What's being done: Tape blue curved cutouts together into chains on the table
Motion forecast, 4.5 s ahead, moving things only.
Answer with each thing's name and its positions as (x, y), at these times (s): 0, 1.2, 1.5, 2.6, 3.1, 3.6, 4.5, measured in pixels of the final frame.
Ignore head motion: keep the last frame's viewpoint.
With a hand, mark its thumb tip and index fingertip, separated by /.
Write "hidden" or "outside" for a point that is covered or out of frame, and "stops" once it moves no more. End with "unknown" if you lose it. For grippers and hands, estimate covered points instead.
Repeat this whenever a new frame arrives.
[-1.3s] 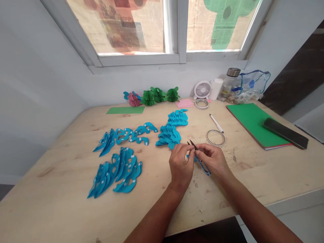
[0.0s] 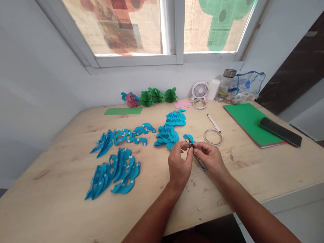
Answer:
blue-handled thread snips: (198, 157) (225, 141) (225, 146) (230, 148) stops
blue curved paper cutout: (190, 140) (190, 140) (190, 140) (190, 140) (190, 140) (199, 144) (194, 154)
small piece of white tape: (192, 146) (193, 147) (197, 150) (197, 150) hidden hidden hidden
left hand: (189, 149)/(190, 147) (191, 149)/(194, 150) (194, 152)/(198, 153) (195, 153)/(199, 151) (190, 147)/(188, 150) (198, 153)/(199, 151) (191, 149)/(188, 138)
right hand: (192, 149)/(190, 148) (223, 142)/(219, 140) (214, 145)/(210, 144) (200, 152)/(199, 152) (205, 145)/(206, 146) (209, 142)/(208, 140) (204, 144)/(200, 137)

